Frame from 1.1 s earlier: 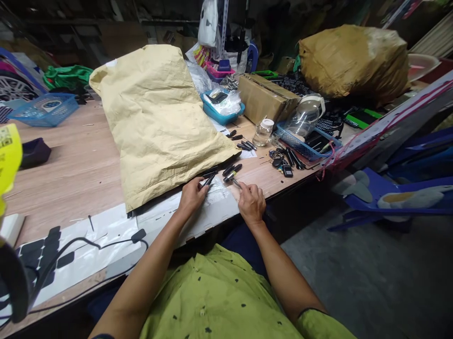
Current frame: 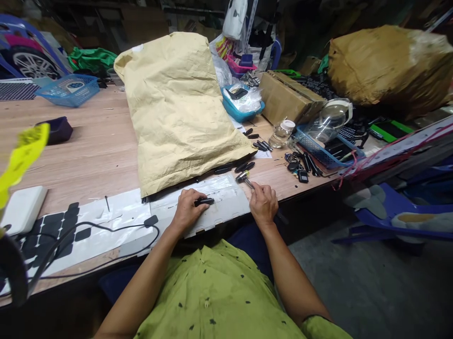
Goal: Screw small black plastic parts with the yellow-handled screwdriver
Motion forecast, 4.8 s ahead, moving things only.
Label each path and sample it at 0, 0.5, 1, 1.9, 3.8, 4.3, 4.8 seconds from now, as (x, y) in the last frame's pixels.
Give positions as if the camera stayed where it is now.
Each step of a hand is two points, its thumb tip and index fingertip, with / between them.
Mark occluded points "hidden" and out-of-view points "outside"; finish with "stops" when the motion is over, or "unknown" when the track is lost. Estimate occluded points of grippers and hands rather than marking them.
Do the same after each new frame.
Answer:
small hammer-like tool with yellow band: (246, 181) (229, 190) (215, 204) (248, 183) (247, 182) stops
left hand: (206, 204)/(207, 199) (208, 205)/(207, 202) (207, 204)/(209, 205) (206, 199)/(207, 204) (200, 239)/(200, 248) (207, 250)/(211, 250) (199, 179)/(190, 177)
right hand: (254, 191)/(249, 183) (239, 202)/(231, 193) (227, 213)/(216, 205) (257, 192)/(250, 187) (254, 187)/(255, 182) (252, 187)/(252, 184) (250, 187)/(250, 185)

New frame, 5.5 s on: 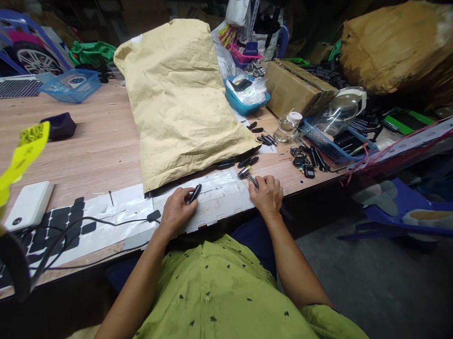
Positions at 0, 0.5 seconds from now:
right hand: (253, 183)/(254, 181) (247, 185)/(246, 186)

